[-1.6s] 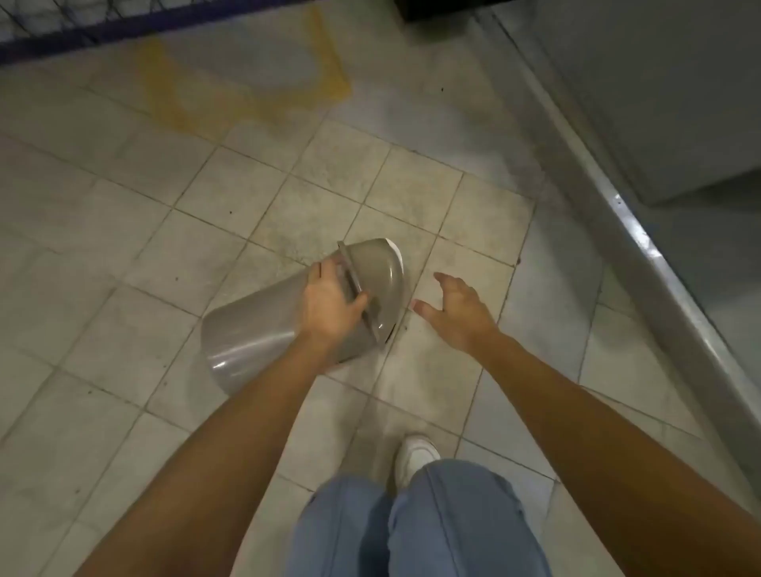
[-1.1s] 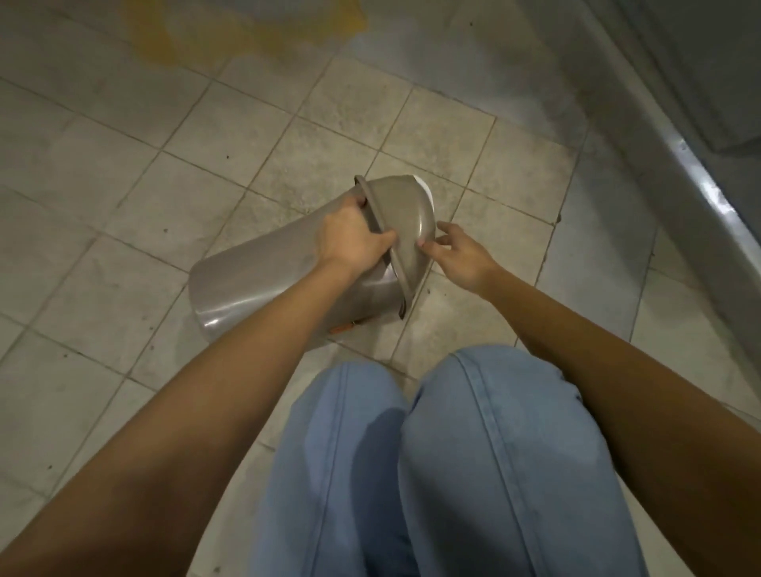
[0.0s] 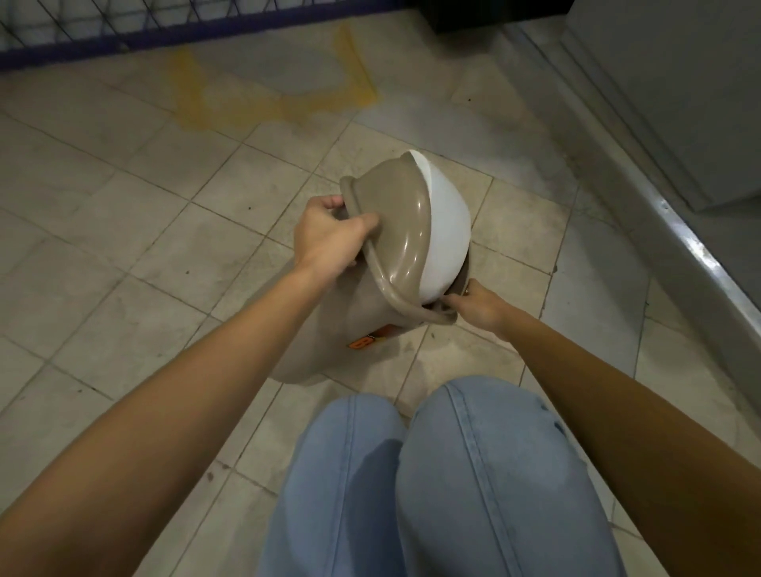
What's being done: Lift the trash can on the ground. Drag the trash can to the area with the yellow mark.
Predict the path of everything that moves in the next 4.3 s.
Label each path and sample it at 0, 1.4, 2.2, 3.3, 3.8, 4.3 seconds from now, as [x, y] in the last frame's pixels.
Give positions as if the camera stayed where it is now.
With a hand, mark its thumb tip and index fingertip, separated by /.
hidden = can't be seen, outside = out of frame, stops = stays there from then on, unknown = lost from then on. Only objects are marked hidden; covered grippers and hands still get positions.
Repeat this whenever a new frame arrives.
beige trash can with white swing lid: [363, 268] [359, 246] [356, 248] [321, 161] [302, 133] [276, 99]
left hand: [377, 215]/[347, 196] [274, 253]/[281, 226] [332, 301]/[270, 222] [308, 215]/[243, 154] [290, 181]/[227, 139] [270, 144]/[219, 110]
right hand: [440, 294]/[455, 284] [411, 288]/[444, 250] [397, 312]/[426, 189] [358, 213]/[389, 112] [339, 177]/[361, 81] [316, 141]/[335, 53]

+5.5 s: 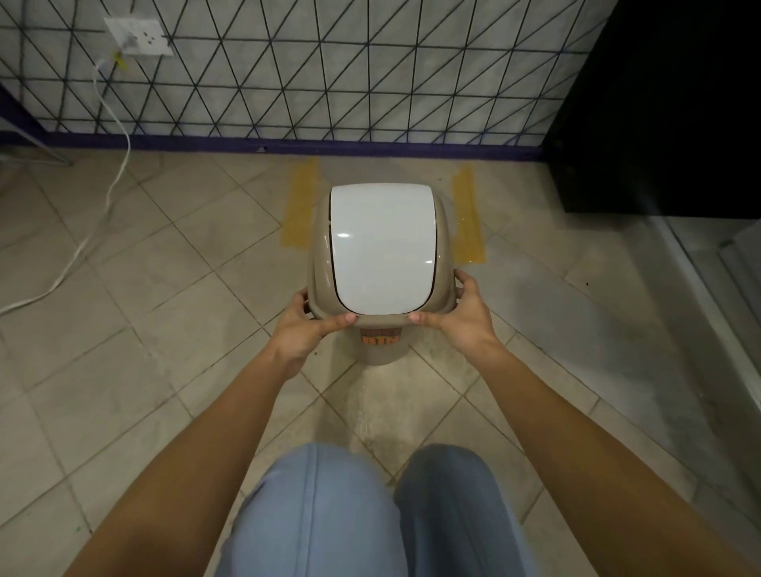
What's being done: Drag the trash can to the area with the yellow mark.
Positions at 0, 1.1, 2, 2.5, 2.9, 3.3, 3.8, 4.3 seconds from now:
beige trash can with white swing lid: [380, 268] [378, 181] [379, 166] [380, 148] [385, 130] [383, 113] [386, 90] [385, 83]
left hand: [360, 321]/[325, 290] [352, 214]/[326, 197] [365, 201]/[325, 159] [367, 180]/[330, 142] [373, 162]/[337, 126] [371, 144]/[339, 112] [375, 117]/[347, 86] [375, 108]/[348, 78]
right hand: [406, 317]/[453, 269] [396, 221]/[437, 181] [392, 205]/[438, 147] [393, 184]/[434, 128] [397, 164]/[435, 110] [396, 145]/[433, 96] [397, 121]/[432, 74] [396, 113]/[429, 68]

